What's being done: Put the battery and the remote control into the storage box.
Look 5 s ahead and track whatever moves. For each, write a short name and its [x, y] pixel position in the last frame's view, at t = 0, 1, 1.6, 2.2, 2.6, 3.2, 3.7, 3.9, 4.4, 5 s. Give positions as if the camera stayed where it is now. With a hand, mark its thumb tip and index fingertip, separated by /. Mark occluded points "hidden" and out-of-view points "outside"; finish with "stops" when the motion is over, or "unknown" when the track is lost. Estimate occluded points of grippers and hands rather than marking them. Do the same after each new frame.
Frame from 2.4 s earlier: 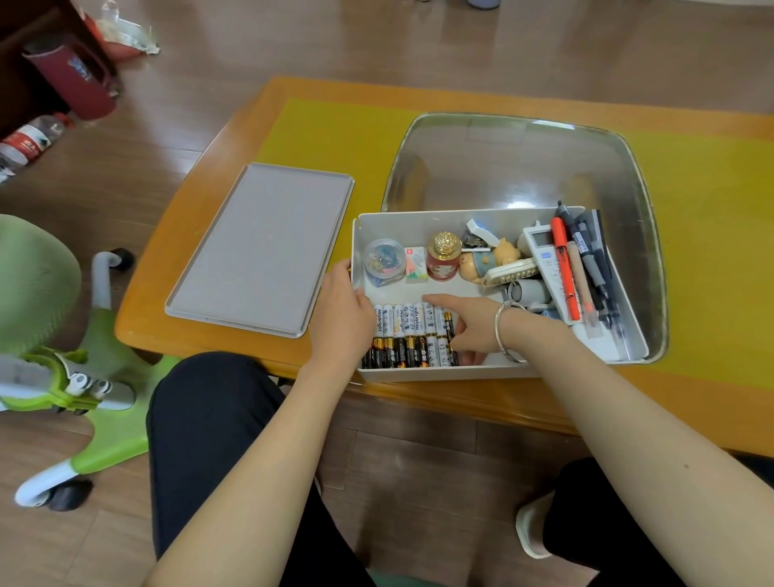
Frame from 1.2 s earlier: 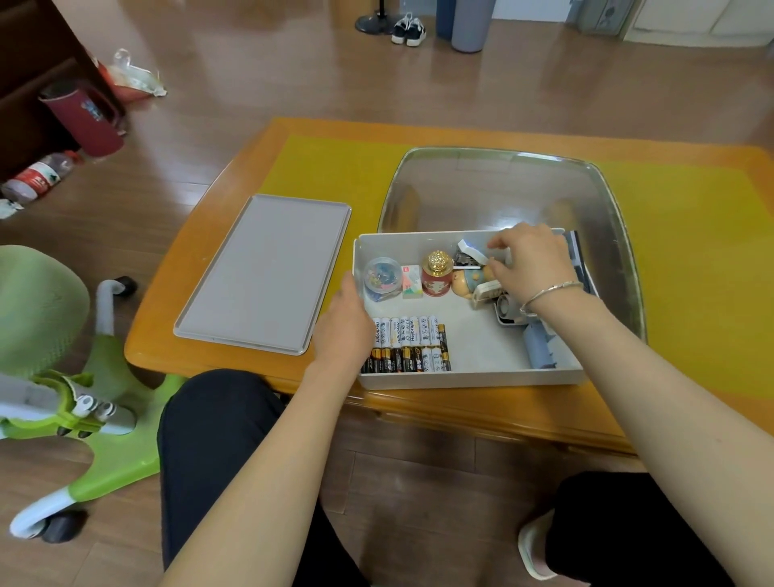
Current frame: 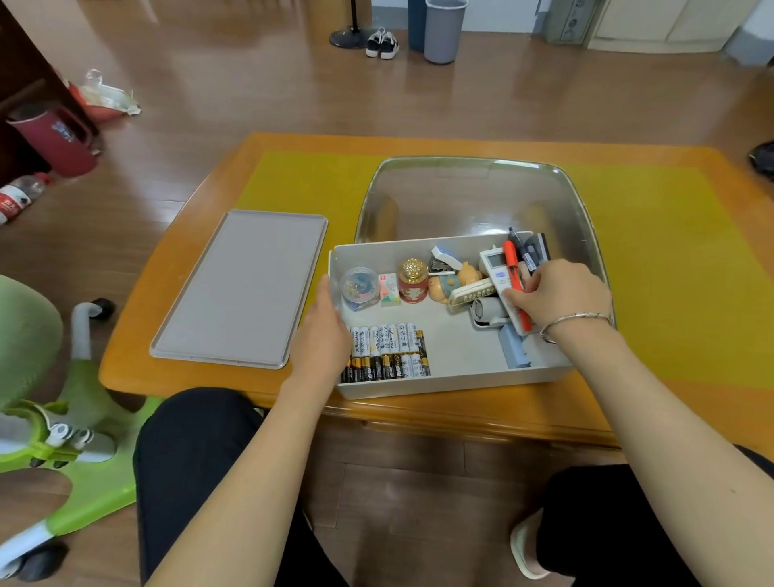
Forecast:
dark gel pen: [524, 254] [531, 266] [449, 305] [393, 275] [411, 293] [399, 307] [379, 317] [379, 317] [377, 321] [383, 322]
left hand: [342, 315]/[326, 275] [344, 312]/[328, 272] [417, 304]/[422, 287] [367, 293]/[366, 294] [373, 296]/[372, 309] [393, 314]/[378, 292] [426, 344]/[371, 325] [427, 347]/[368, 328] [418, 338]/[369, 310] [413, 338]/[375, 306]
right hand: [506, 285]/[528, 296] [551, 288]/[554, 296] [483, 314]/[474, 301] [552, 311]/[557, 313] [460, 307]/[456, 282] [425, 302]/[426, 302] [424, 306]/[420, 306] [426, 311]/[417, 311] [417, 316]/[407, 312] [428, 304]/[412, 293]

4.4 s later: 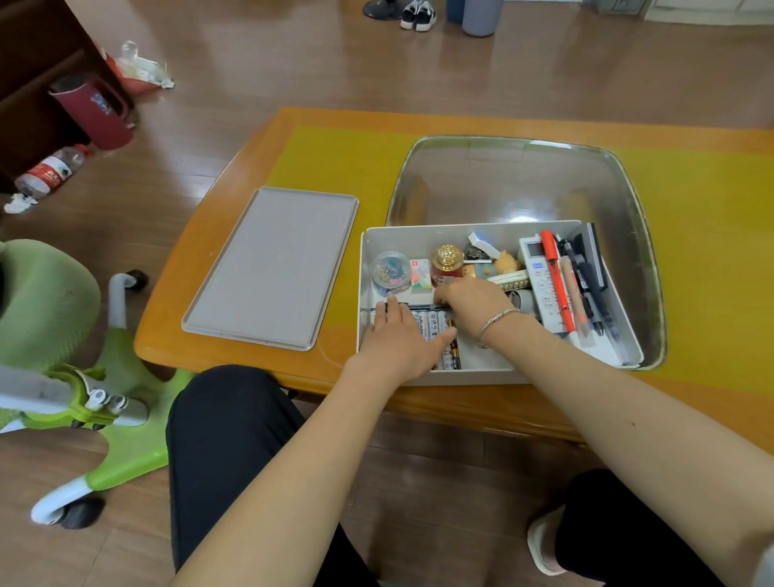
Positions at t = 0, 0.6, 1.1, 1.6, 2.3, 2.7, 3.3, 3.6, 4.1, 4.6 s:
dark gel pen with gray grip: [582, 284] [582, 284] [582, 284] [587, 265] [559, 249] [484, 296] [417, 337] stops
black and clear gel pen: [595, 292] [595, 292] [595, 292] [604, 272] [555, 242] [461, 287] [388, 283] [388, 286] [409, 293] [401, 303]
left hand: [451, 328]/[399, 297] [445, 327]/[405, 293] [538, 324]/[531, 268] [572, 342]/[563, 288] [502, 272]/[498, 228] [431, 276]/[434, 270] [358, 279]/[359, 277] [362, 282]/[362, 278] [393, 299]/[393, 273] [454, 343]/[422, 306]
right hand: [449, 305]/[438, 300] [462, 294]/[446, 281] [608, 296]/[616, 291] [583, 306]/[603, 316] [566, 274]/[571, 279] [498, 291]/[496, 284] [424, 338]/[429, 327] [421, 308]/[427, 297] [443, 289]/[439, 287] [446, 294]/[439, 294]

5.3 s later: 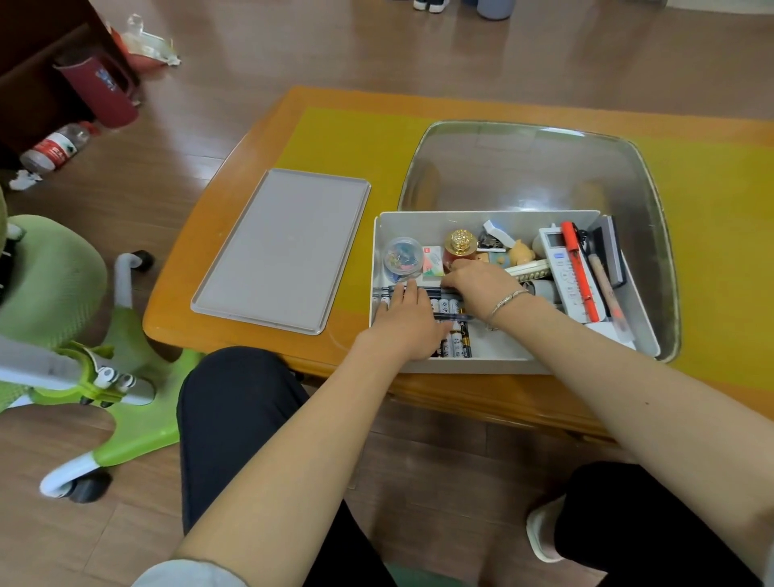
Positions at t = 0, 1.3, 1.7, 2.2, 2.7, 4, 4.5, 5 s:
dark gel pen with gray grip: [445, 316] [426, 287] [447, 292] stops
red pen: [579, 270] [579, 270] [579, 270] [579, 270] [579, 270] [579, 270] [588, 266] [511, 280]
left hand: [447, 319]/[417, 281] [446, 317]/[422, 281] [452, 320]/[420, 277] [447, 322]/[423, 276] [444, 325]/[419, 280] [505, 310]/[514, 252] [539, 317]/[554, 270] [453, 261]/[469, 227]
right hand: [457, 289]/[449, 287] [463, 275]/[455, 271] [480, 289]/[467, 280] [481, 300]/[469, 290] [478, 305]/[465, 293] [586, 289]/[606, 293] [581, 302]/[592, 307] [542, 290]/[534, 286]

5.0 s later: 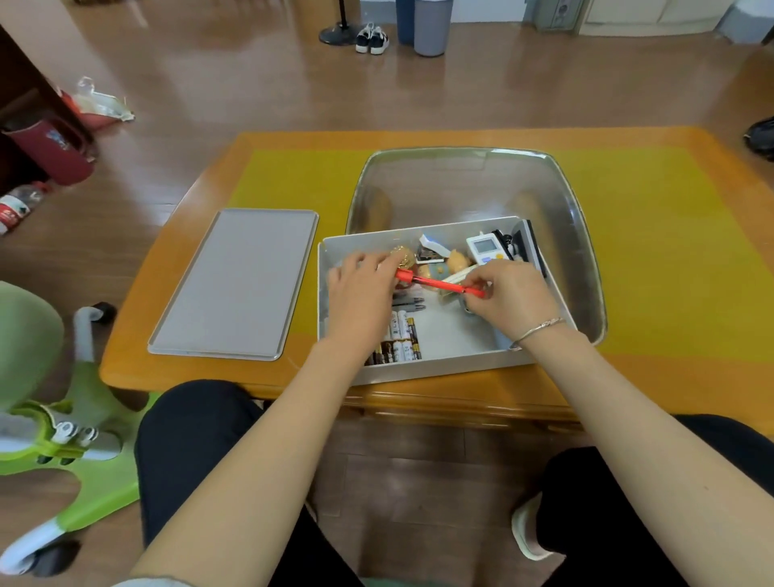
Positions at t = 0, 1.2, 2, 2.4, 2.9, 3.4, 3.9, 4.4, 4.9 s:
red pen: [438, 284] [368, 298] stops
pink pen: [521, 279] [521, 279] [522, 272] [525, 273] [529, 271] [494, 288] [489, 255] stops
black marker pen: hidden hidden hidden hidden hidden hidden [524, 259] [525, 258] [527, 244]
left hand: [390, 275]/[400, 242] [395, 322]/[370, 301] [404, 328]/[384, 289] [406, 331]/[383, 294] [508, 325]/[497, 281] [465, 286]/[466, 285] [487, 284]/[483, 290] [489, 283]/[490, 284] [497, 278]/[495, 283]
right hand: [472, 291]/[465, 288] [410, 284]/[411, 289] [537, 275]/[543, 288] [534, 284]/[549, 306] [535, 292]/[543, 302] [509, 291]/[522, 285] [548, 297]/[539, 302] [537, 304]/[528, 304] [559, 269]/[548, 269]

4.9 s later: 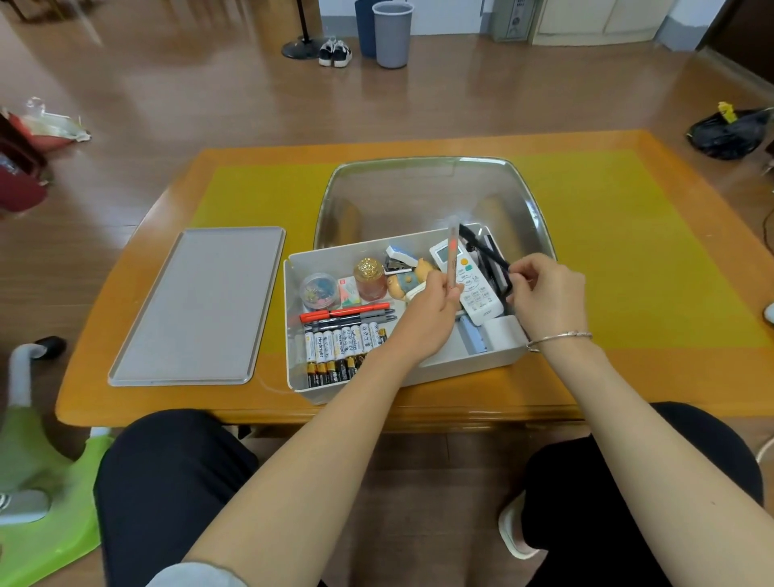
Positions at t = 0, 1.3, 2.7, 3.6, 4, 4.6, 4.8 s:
pink pen: [451, 261] [372, 333] [344, 336] [343, 312] stops
black marker pen: [486, 251] [361, 309] [336, 320] [343, 322] stops
left hand: [461, 285]/[460, 290] [350, 331]/[358, 321] [331, 332]/[329, 328] [346, 332]/[342, 315] [372, 341]/[346, 314] [376, 347]/[346, 308] [375, 348]/[340, 310]
right hand: [520, 273]/[509, 273] [381, 310]/[375, 301] [373, 306]/[376, 303] [375, 303]/[373, 300] [376, 306]/[368, 305] [385, 314]/[379, 302] [390, 308]/[378, 301]

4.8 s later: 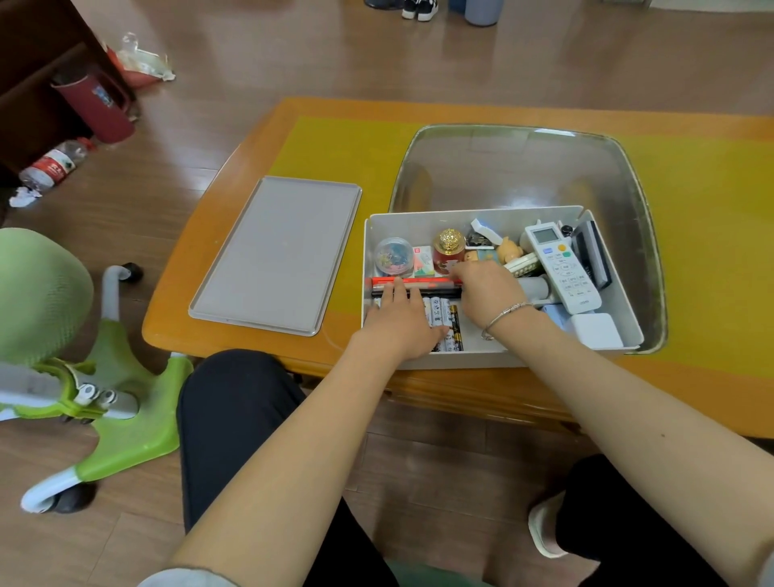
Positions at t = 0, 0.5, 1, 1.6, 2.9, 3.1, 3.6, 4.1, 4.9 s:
white remote control: [562, 267] [562, 267] [569, 263] [565, 255] [387, 250] [366, 248] [377, 252] [462, 288] [500, 312]
small cream calculator: [521, 264] [521, 264] [521, 264] [521, 264] [485, 240] [448, 284] [427, 322] stops
gray cylindrical gadget: [533, 289] [533, 289] [533, 289] [533, 289] [533, 289] [533, 289] [533, 289] [533, 294] [618, 272]
left hand: [445, 324]/[412, 279] [446, 324]/[420, 291] [447, 322]/[427, 284] [462, 306]/[457, 266] [371, 233]/[372, 234] [350, 230]/[354, 235] [365, 230]/[365, 232] [461, 263]/[455, 270] [491, 301]/[484, 286]
right hand: [467, 285]/[453, 276] [479, 293]/[457, 278] [557, 279]/[586, 270] [550, 276]/[576, 255] [486, 249]/[487, 230] [443, 264]/[443, 239] [431, 282]/[434, 262] [515, 308]/[515, 284] [572, 260]/[590, 242]

